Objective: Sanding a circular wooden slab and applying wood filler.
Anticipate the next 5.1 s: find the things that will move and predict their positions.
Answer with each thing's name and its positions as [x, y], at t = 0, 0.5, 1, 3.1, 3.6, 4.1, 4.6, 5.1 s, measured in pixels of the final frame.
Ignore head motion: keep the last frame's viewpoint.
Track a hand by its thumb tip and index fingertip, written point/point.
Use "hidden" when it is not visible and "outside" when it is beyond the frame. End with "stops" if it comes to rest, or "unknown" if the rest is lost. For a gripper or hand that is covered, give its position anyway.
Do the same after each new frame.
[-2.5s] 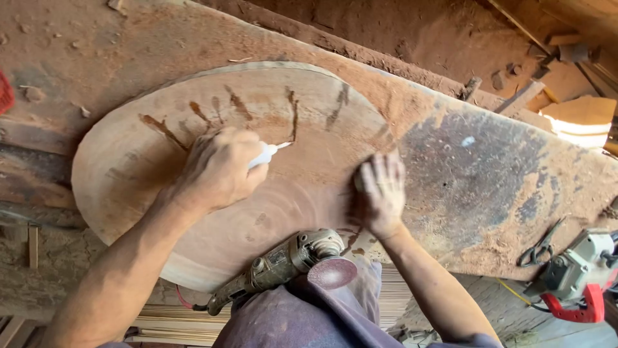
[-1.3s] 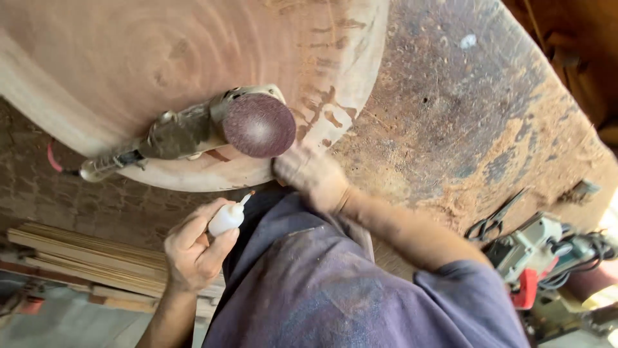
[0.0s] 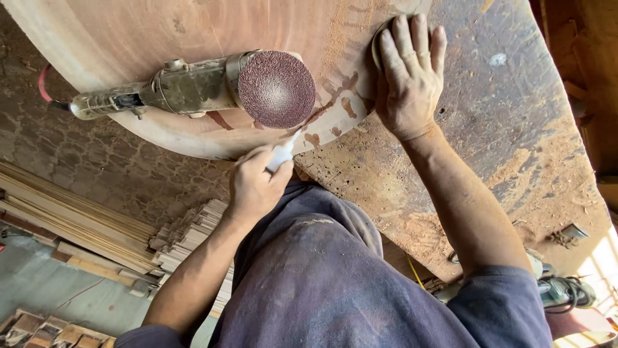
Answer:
small white glue bottle: [280, 157] [250, 171] [228, 184] [198, 197] [267, 171] [304, 144] [321, 119] [337, 112]
round yellowish sanding pad: [388, 46] [360, 68] [378, 70] [247, 146] [431, 90] [463, 110] stops
left hand: [287, 158]/[282, 161] [261, 175]/[252, 163] [239, 187]/[229, 178] [211, 200]/[200, 192] [277, 174]/[267, 165] [317, 146]/[301, 154] [326, 118]/[320, 127] [349, 117]/[334, 122]
right hand: [371, 55]/[376, 30] [368, 65]/[357, 58] [353, 83]/[352, 67] [255, 169]/[237, 158] [445, 99]/[438, 84] [444, 126]/[452, 105] stops

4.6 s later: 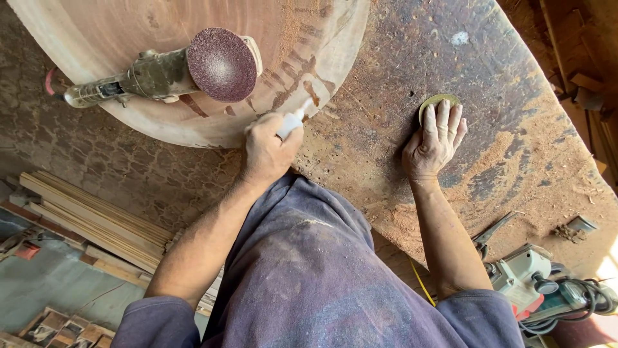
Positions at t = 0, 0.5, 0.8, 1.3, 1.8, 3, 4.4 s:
small white glue bottle: [291, 124] [303, 116] [296, 110] [299, 145] [341, 120] outside outside
round yellowish sanding pad: [439, 108] [440, 109] [442, 113] [366, 18] [380, 51] outside outside
left hand: [295, 123]/[290, 132] [314, 120]/[301, 127] [302, 112]/[297, 122] [312, 151]/[306, 140] [344, 134]/[335, 116] outside outside
right hand: [422, 127]/[427, 104] [421, 126]/[428, 104] [423, 130]/[430, 108] [355, 53]/[348, 24] [375, 77]/[368, 44] [384, 20]/outside outside

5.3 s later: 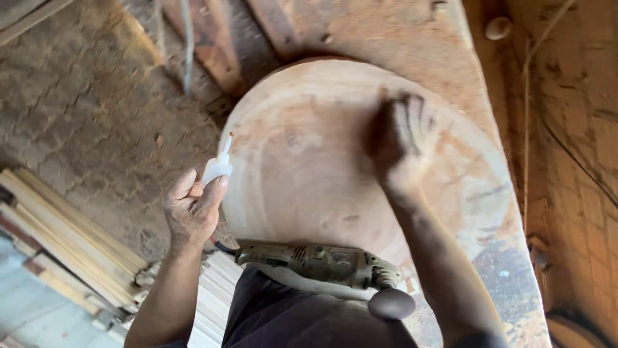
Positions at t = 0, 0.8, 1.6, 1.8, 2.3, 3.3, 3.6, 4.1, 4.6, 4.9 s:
small white glue bottle: [217, 170] [43, 231] [90, 233] [139, 266] [271, 323] [345, 334] outside outside outside outside
round yellowish sanding pad: [401, 111] [183, 202] [324, 266] [351, 279] [411, 306] [401, 319] stops
angle grinder with sanding disc: [323, 265] [323, 265] [323, 265] [323, 265] [323, 265] [323, 265] [323, 265] [323, 265] [340, 188] [295, 195]
left hand: [220, 181]/[206, 181] [78, 232]/[73, 224] [116, 232]/[110, 220] [161, 263]/[153, 257] [279, 318]/[272, 310] [342, 328]/[342, 319] [338, 344]/[342, 333] [311, 247]/[302, 238] [329, 233]/[338, 209] [273, 247]/[285, 211]
right hand: [377, 123]/[381, 102] [188, 210]/[172, 200] [420, 282]/[418, 266] [389, 308]/[395, 297] [389, 312]/[411, 305] [345, 333]/[350, 314] outside/[355, 336] outside [346, 342]/[346, 340] [259, 280]/[271, 261]

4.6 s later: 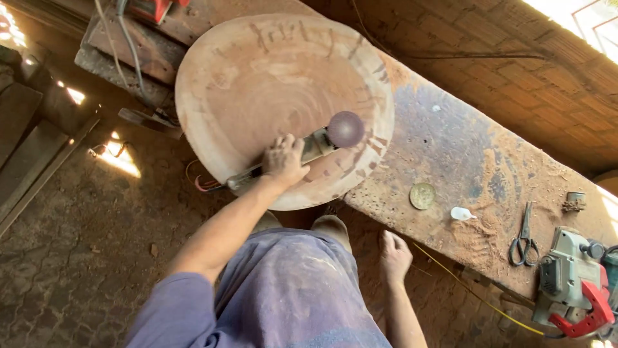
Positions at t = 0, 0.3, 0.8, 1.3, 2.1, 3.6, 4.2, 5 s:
angle grinder with sanding disc: [297, 152] [263, 179] [198, 227] [254, 186] [245, 170] [244, 69] [248, 46] [174, 51]
left hand: [308, 167]/[298, 146] [275, 193]/[266, 171] [181, 246]/[196, 237] [211, 211]/[210, 236] [188, 186]/[189, 200] [249, 110]/[237, 118] [237, 89]/[244, 119] [188, 104]/[209, 122]
right hand: [387, 230]/[388, 233] [284, 221]/[284, 208] [193, 229]/[188, 222] [241, 180]/[245, 171] [245, 161]/[248, 157] [231, 67]/[241, 71] [230, 40]/[236, 46] [153, 47]/[165, 57]

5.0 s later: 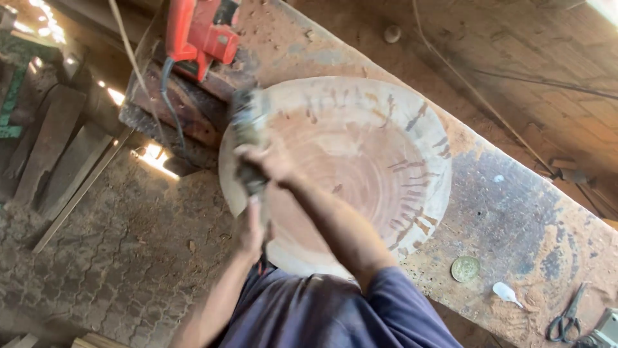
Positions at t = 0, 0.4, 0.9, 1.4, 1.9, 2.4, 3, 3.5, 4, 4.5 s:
angle grinder with sanding disc: [250, 145] [308, 124] [487, 124] [512, 148] [512, 173] [503, 147] [502, 134] [498, 183] [468, 164] [274, 153]
left hand: [258, 197]/[276, 209] [300, 173]/[307, 202] [444, 157]/[429, 184] [470, 170]/[444, 200] [461, 191]/[434, 208] [463, 173]/[438, 199] [462, 161]/[440, 193] [458, 204]/[430, 224] [424, 199]/[407, 206] [279, 200]/[298, 221]
right hand: [233, 154]/[242, 155] [297, 124]/[302, 123] [489, 110]/[482, 111] [516, 140]/[507, 138] [517, 165]/[514, 163] [505, 139]/[498, 141] [499, 129]/[489, 129] [498, 178]/[492, 177] [467, 159]/[462, 154] [260, 164]/[267, 155]

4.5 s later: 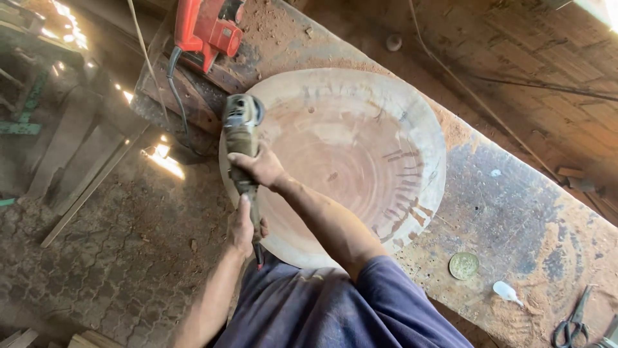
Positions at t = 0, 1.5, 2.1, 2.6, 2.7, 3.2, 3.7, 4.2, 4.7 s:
angle grinder with sanding disc: [241, 150] [294, 111] [234, 158] [462, 145] [483, 157] [323, 142] [298, 147] [332, 141] [267, 139]
left hand: [245, 194]/[263, 216] [292, 159]/[300, 187] [241, 202]/[263, 228] [423, 182]/[405, 208] [441, 197]/[425, 213] [312, 184]/[314, 214] [293, 189]/[300, 217] [320, 186]/[322, 213] [270, 185]/[286, 210]
right hand: [225, 158]/[235, 151] [273, 114]/[282, 118] [212, 170]/[227, 165] [450, 139]/[449, 142] [476, 154]/[474, 153] [306, 145]/[312, 139] [275, 151]/[285, 146] [310, 145]/[316, 146] [252, 149]/[261, 145]

